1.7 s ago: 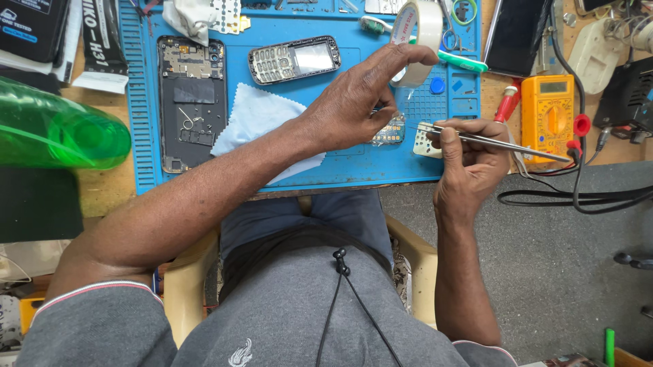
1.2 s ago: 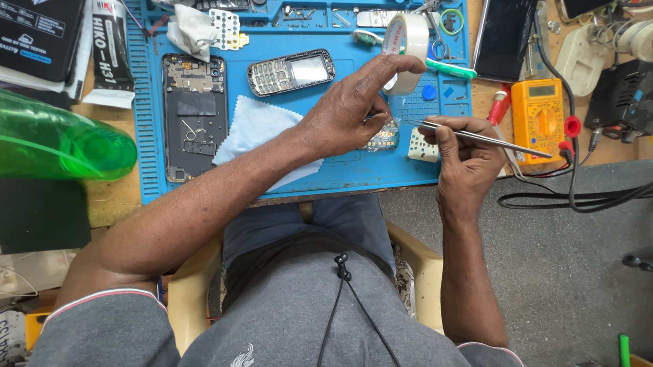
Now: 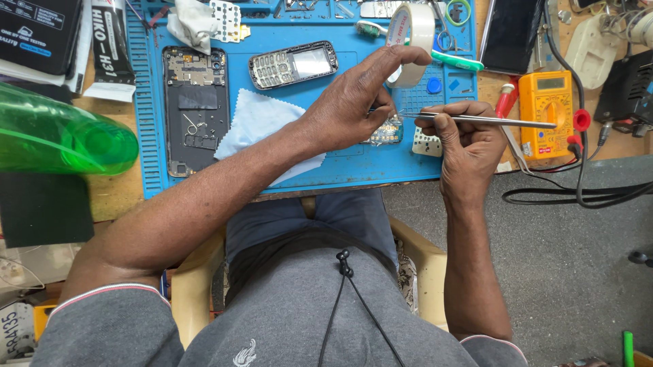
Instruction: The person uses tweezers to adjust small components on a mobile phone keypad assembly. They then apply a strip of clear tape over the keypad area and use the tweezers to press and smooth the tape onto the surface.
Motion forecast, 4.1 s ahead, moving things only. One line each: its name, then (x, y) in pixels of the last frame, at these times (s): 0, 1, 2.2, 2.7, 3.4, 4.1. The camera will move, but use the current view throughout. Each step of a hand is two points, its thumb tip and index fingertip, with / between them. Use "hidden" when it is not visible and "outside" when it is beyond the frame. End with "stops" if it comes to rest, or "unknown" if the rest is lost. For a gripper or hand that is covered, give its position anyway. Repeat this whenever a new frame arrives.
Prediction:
metal tweezers: (482, 119) (481, 121) (477, 119) (480, 123) (478, 139) (475, 139)
right hand: (438, 113)/(444, 110) (439, 113)/(443, 113) (431, 116)/(440, 113) (431, 118)/(442, 118) (430, 130)/(447, 126) (428, 129)/(442, 125)

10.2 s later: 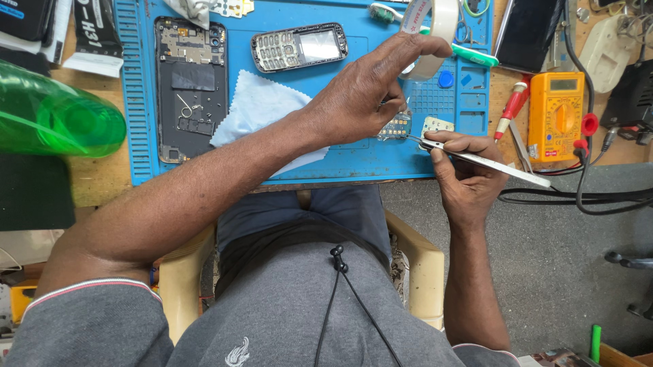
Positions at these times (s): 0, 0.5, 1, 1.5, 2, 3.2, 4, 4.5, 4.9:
metal tweezers: (482, 160) (479, 162) (480, 162) (480, 161) (496, 154) (490, 142) (498, 140) (490, 134) (493, 130)
left hand: (394, 95)/(438, 48) (394, 95)/(438, 49) (393, 95)/(438, 50) (394, 94)/(437, 51) (394, 93)/(445, 43) (398, 96)/(452, 43) (407, 102)/(434, 83) stops
right hand: (435, 150)/(453, 145) (434, 151)/(451, 145) (435, 150)/(451, 145) (435, 149)/(450, 144) (450, 141)/(463, 134) (443, 130)/(455, 121) (450, 130)/(462, 122) (449, 127)/(461, 117) (449, 125)/(458, 117)

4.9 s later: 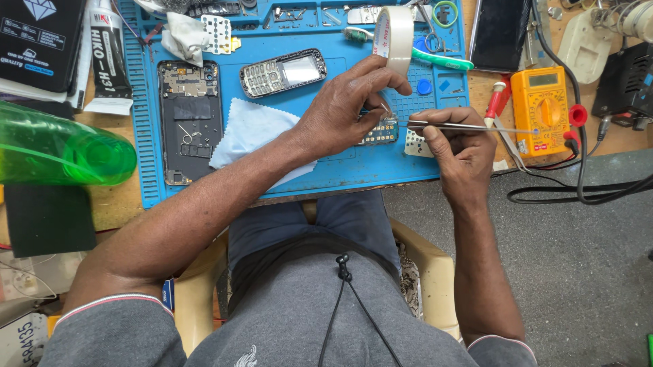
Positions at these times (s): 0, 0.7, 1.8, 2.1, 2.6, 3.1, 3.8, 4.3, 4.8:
metal tweezers: (467, 127) (478, 126) (478, 137) (474, 137) (465, 154) (451, 173) (455, 155) (458, 148) (457, 149)
right hand: (426, 127)/(433, 119) (441, 126)/(450, 117) (442, 132)/(447, 124) (437, 132)/(443, 123) (426, 142)/(431, 135) (413, 153)/(419, 146) (418, 144)/(420, 135) stops

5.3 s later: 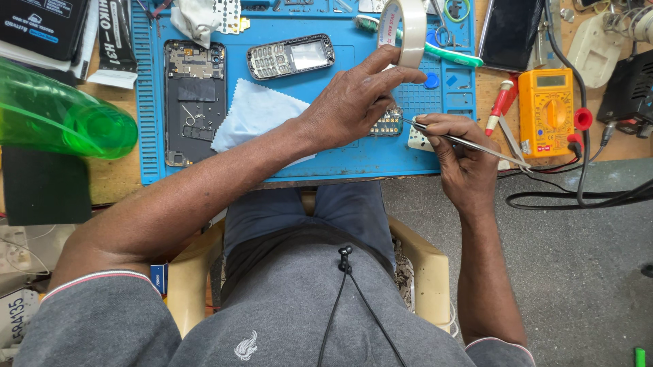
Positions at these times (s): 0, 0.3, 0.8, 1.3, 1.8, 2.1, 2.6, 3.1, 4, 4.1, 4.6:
metal tweezers: (467, 143) (467, 143) (470, 140) (470, 137) (470, 138) (470, 139) (480, 134) (492, 132) (476, 136) (476, 136) (481, 117)
right hand: (428, 135)/(431, 128) (429, 134)/(431, 128) (431, 132)/(432, 127) (432, 131)/(435, 125) (429, 133)/(432, 127) (430, 132)/(432, 127) (439, 128)/(446, 122) (451, 122)/(458, 116) (437, 130)/(445, 123) (437, 131)/(445, 123) (440, 118)/(446, 114)

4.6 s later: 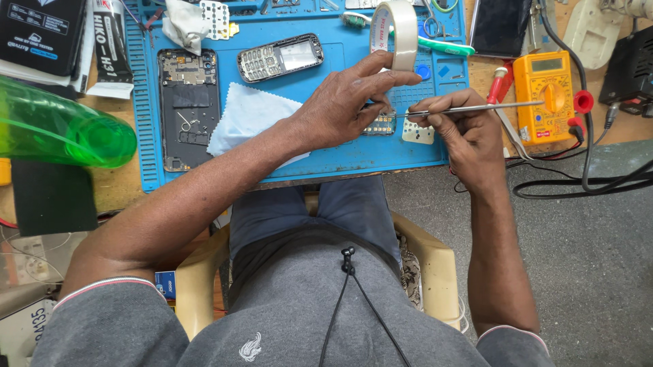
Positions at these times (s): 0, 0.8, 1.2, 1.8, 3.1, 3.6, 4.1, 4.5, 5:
metal tweezers: (472, 108) (476, 105) (473, 106) (491, 120) (465, 147) (471, 143) (468, 145) (467, 149) (473, 115)
right hand: (432, 113)/(437, 108) (435, 110)/(439, 105) (436, 110)/(438, 107) (451, 117)/(458, 112) (428, 140)/(435, 133) (439, 133)/(440, 126) (431, 136)/(442, 128) (429, 138)/(438, 132) (435, 118)/(438, 113)

